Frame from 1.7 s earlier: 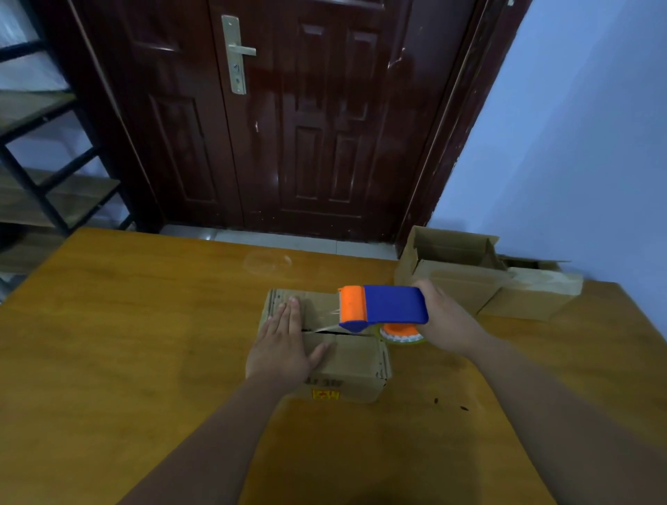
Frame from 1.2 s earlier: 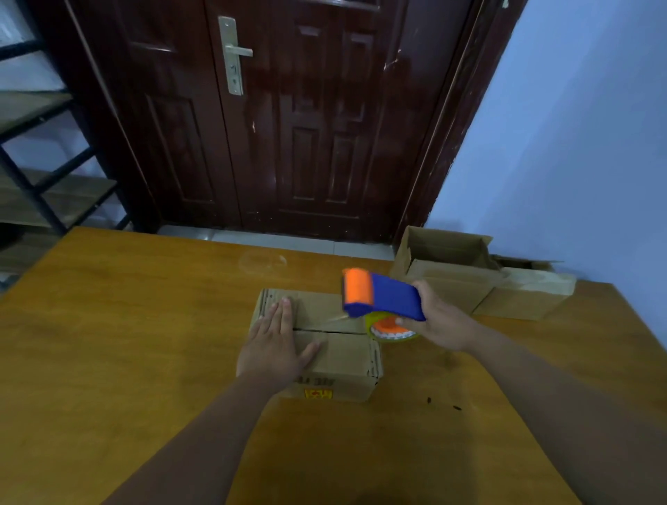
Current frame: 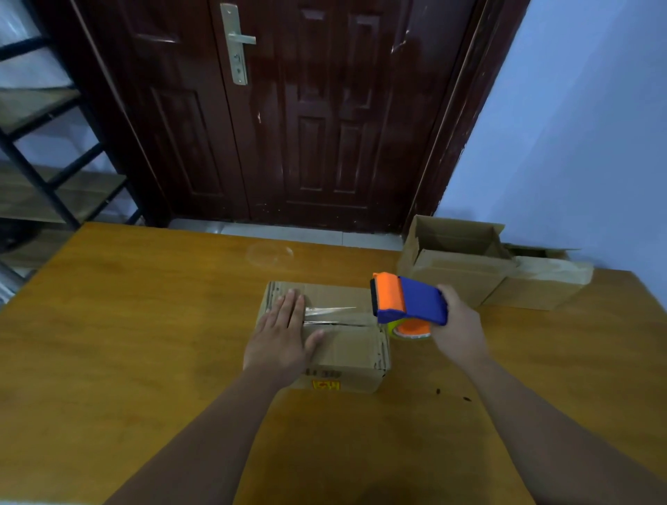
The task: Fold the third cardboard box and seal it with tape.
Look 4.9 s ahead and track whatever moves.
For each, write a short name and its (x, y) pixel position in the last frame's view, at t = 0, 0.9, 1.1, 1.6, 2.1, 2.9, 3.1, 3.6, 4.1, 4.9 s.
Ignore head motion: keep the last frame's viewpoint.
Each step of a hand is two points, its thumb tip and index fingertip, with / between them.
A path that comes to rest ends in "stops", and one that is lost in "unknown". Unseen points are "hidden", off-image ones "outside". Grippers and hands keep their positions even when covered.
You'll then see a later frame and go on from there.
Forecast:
closed cardboard box: (324, 335) (325, 333) (326, 330) (325, 327) (324, 329) (329, 327) (335, 325) (329, 324) stops
blue and orange tape dispenser: (409, 304) (413, 324) (411, 325) (410, 323) (416, 320) (436, 327) (434, 326) (439, 324) (438, 329) (427, 332)
left hand: (320, 327)/(298, 290) (331, 332)/(309, 293) (395, 355)/(358, 303) (393, 380)/(377, 308) (384, 378)/(378, 309) (393, 375)/(384, 304) (418, 359)/(385, 296) (395, 331)/(385, 295) (395, 333)/(383, 294) (399, 344)/(384, 293)
right hand: (424, 316)/(427, 293) (416, 343)/(424, 322) (413, 348)/(427, 320) (407, 338)/(416, 302) (425, 333)/(426, 309) (444, 344)/(443, 308) (437, 344)/(440, 309) (445, 337)/(448, 311) (455, 344)/(453, 316) (439, 341)/(437, 309)

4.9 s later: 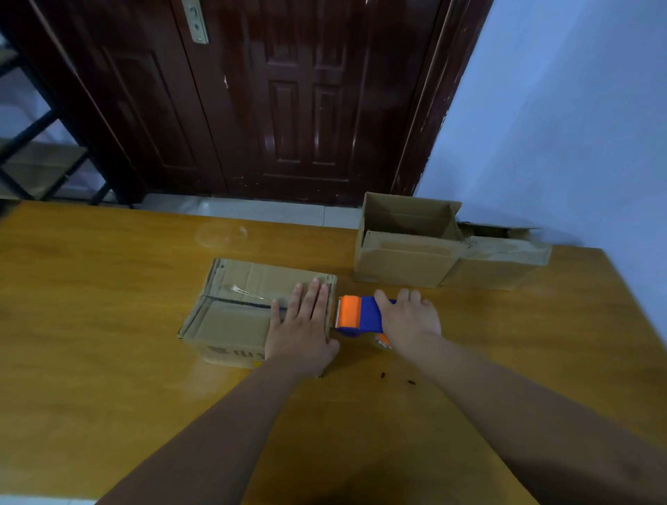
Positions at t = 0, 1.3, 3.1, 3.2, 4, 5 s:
closed cardboard box: (258, 314) (256, 312) (258, 308) (258, 309) (257, 312) (263, 345)
blue and orange tape dispenser: (369, 318) (384, 317) (371, 316) (379, 329) (396, 320) (365, 283)
left hand: (336, 332)/(322, 278) (348, 322)/(337, 287) (339, 323)/(333, 293) (339, 323)/(334, 295) (330, 307)/(331, 275) (329, 326)/(310, 281)
right hand: (381, 327)/(381, 294) (329, 303)/(365, 309) (343, 301)/(351, 308) (353, 308)/(361, 316) (362, 281)/(373, 300) (353, 237)/(351, 268)

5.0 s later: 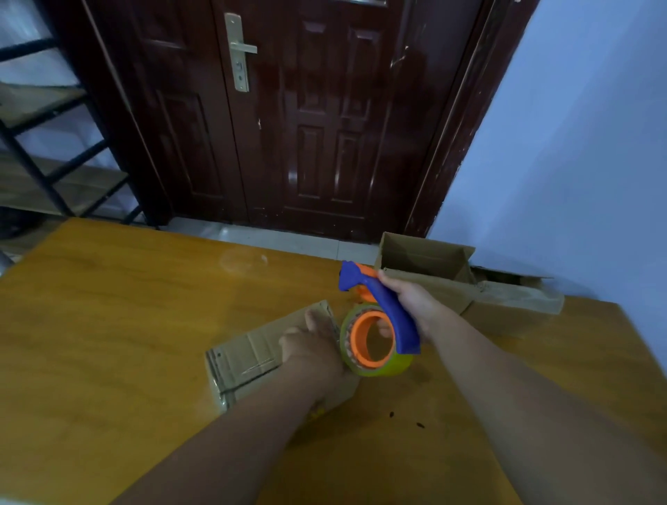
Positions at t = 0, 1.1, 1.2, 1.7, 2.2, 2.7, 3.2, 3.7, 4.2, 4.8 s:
closed cardboard box: (279, 370) (321, 401) stops
blue and orange tape dispenser: (380, 318) (375, 308) (376, 307) (362, 304) (354, 297) (369, 296) (402, 300) (390, 312) (392, 321) (393, 325)
left hand: (343, 357)/(327, 312) (308, 278)/(343, 308) (321, 278)/(339, 301) (307, 288)/(314, 283) (301, 291)/(307, 293) (296, 286)/(303, 294) (284, 290)/(289, 294) (290, 299)/(296, 309) stops
right hand: (372, 272)/(368, 302) (354, 260)/(347, 286) (357, 260)/(347, 287) (359, 303)/(345, 271) (352, 319)/(358, 253) (371, 314)/(381, 277) (406, 319)/(411, 287) (392, 331)/(408, 298) (396, 342)/(409, 308) (397, 345)/(408, 313)

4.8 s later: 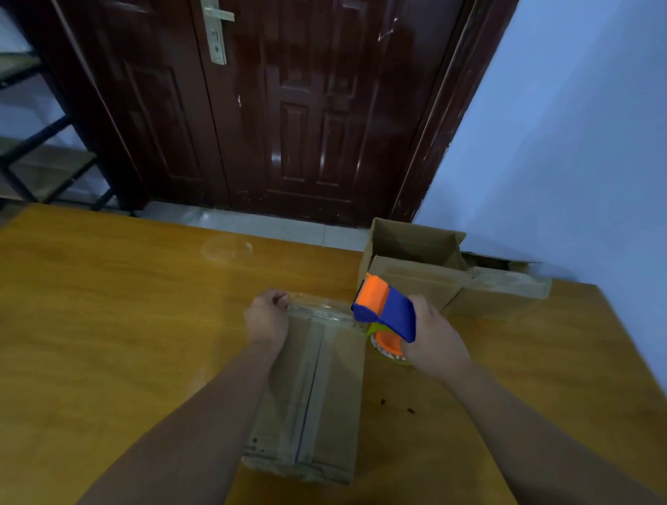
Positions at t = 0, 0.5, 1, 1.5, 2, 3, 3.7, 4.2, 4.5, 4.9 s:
blue and orange tape dispenser: (386, 314) (381, 318) (388, 322) (393, 329) (416, 329) (399, 346) (427, 353) (424, 354) (424, 351) (425, 360)
left hand: (279, 294)/(283, 297) (286, 306)/(282, 300) (367, 362)/(348, 309) (366, 365)/(357, 314) (365, 365)/(357, 315) (366, 363)/(380, 321) (380, 352)/(376, 320) (370, 375)/(367, 341) (370, 370)/(366, 338) (362, 355)/(376, 331)
right hand: (390, 335)/(400, 302) (383, 340)/(394, 308) (381, 347)/(397, 317) (386, 349)/(401, 320) (415, 354)/(422, 325) (414, 359)/(410, 313) (383, 320)/(403, 339) (374, 332)/(393, 352) (372, 326)/(387, 342) (383, 332)/(387, 348)

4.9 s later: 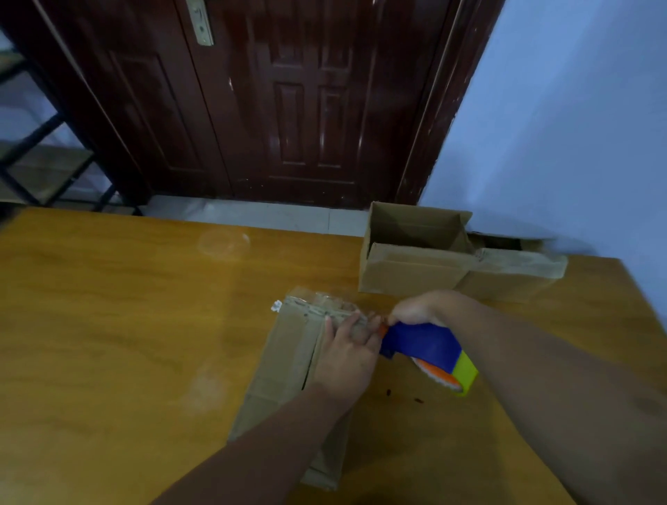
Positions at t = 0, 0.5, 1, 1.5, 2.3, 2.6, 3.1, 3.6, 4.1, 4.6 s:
closed cardboard box: (298, 389) (301, 390) (302, 390) (303, 391) (314, 400) (314, 401) (323, 401) (324, 416) (325, 425) (332, 430)
blue and orange tape dispenser: (428, 352) (412, 349) (417, 353) (413, 354) (416, 369) stops
left hand: (363, 349)/(377, 323) (374, 340)/(363, 335) (368, 344)/(358, 316) (298, 307)/(261, 286) (289, 323)/(280, 306) (286, 321)/(281, 303) (290, 325)/(289, 314) (292, 316)/(291, 331) (287, 324)/(278, 337) (274, 336)/(280, 321)
right hand: (384, 323)/(390, 339) (389, 309)/(406, 310) (381, 344)/(394, 321) (378, 351)/(399, 315) (362, 317)/(361, 313) (360, 317)/(361, 307) (361, 311)/(347, 306) (347, 313)/(345, 315) (351, 316)/(351, 324) (302, 344)/(305, 329)

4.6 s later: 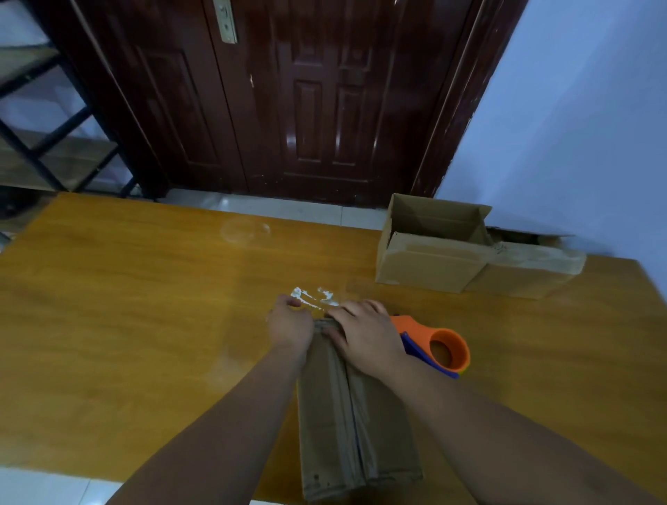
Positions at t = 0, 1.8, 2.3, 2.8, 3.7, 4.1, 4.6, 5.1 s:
closed cardboard box: (352, 406) (288, 304) (291, 275) (302, 257) (298, 263) stops
blue and orange tape dispenser: (430, 346) (430, 346) (423, 340) (417, 331) (397, 313) (366, 325) (378, 282) (363, 276)
left hand: (297, 317)/(302, 303) (347, 320)/(335, 283) (327, 311)/(330, 273) (310, 315)/(327, 295) (365, 306)/(361, 292) (333, 278)/(338, 276) (311, 248)/(311, 255) (316, 240)/(312, 246)
right hand: (324, 325)/(326, 311) (385, 299)/(384, 288) (392, 326)/(392, 327) (412, 350)/(411, 318) (396, 331)/(376, 290) (362, 351)/(366, 287) (375, 307)/(386, 236) (357, 288)/(380, 211)

